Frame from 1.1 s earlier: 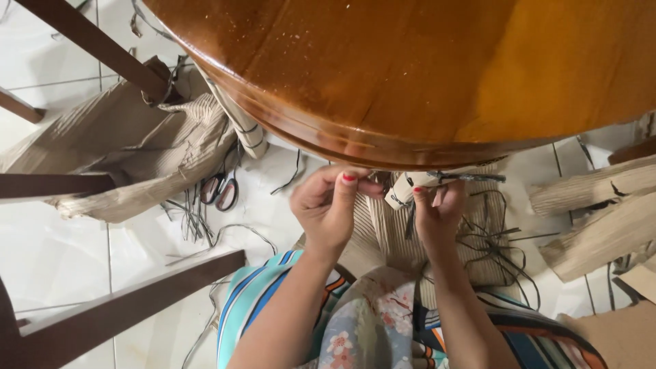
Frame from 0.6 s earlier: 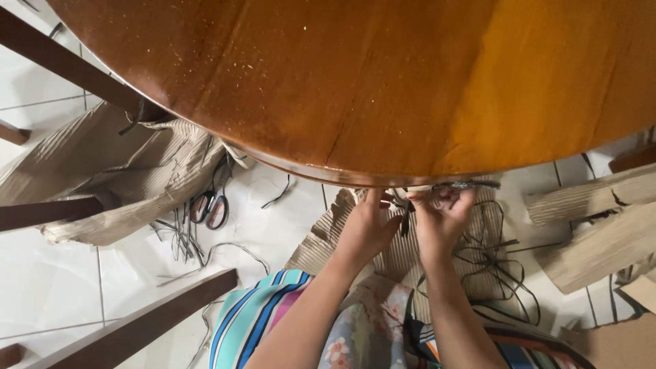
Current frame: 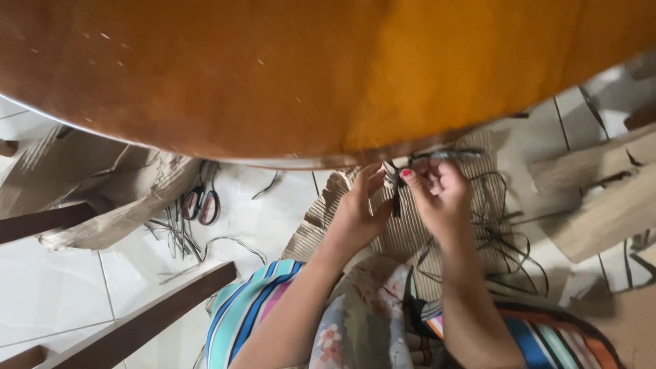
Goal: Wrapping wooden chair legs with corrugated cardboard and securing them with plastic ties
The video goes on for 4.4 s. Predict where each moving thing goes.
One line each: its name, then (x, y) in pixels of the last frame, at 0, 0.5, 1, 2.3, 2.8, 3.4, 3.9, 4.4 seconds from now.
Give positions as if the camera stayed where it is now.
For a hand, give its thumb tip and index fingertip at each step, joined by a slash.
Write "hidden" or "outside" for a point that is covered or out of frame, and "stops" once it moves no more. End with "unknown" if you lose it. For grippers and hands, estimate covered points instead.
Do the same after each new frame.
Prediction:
bunch of black plastic ties: (492, 238) (492, 238) (499, 244) (467, 298) (557, 341) (598, 318) (549, 283) (513, 278)
left hand: (391, 207)/(381, 165) (403, 266)/(419, 243) (430, 297)/(445, 266) (466, 324)/(467, 253) (530, 360)/(522, 358) (575, 340)/(584, 347) (545, 313)/(554, 332) (512, 303)/(517, 310)
right hand: (404, 172)/(417, 170) (517, 232)/(515, 218) (442, 250)/(486, 200) (444, 277)/(442, 267) (537, 333)/(537, 308) (591, 322)/(599, 305) (563, 282)/(576, 262) (587, 358)/(611, 309)

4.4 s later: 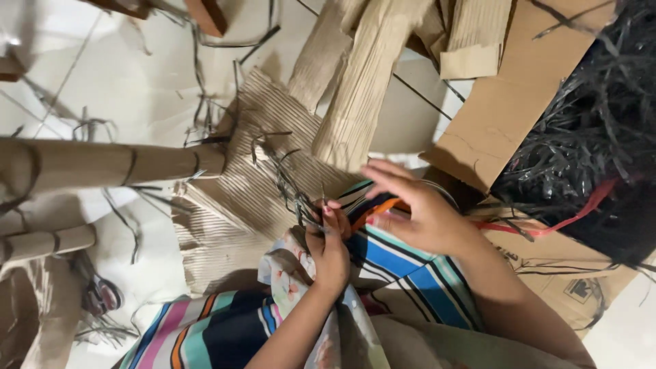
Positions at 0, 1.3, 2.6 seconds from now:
bunch of black plastic ties: (297, 195) outside outside
corrugated cardboard strip: (364, 87) outside outside
left hand: (326, 210)/(337, 212) outside outside
right hand: (369, 224)/(362, 170) outside outside

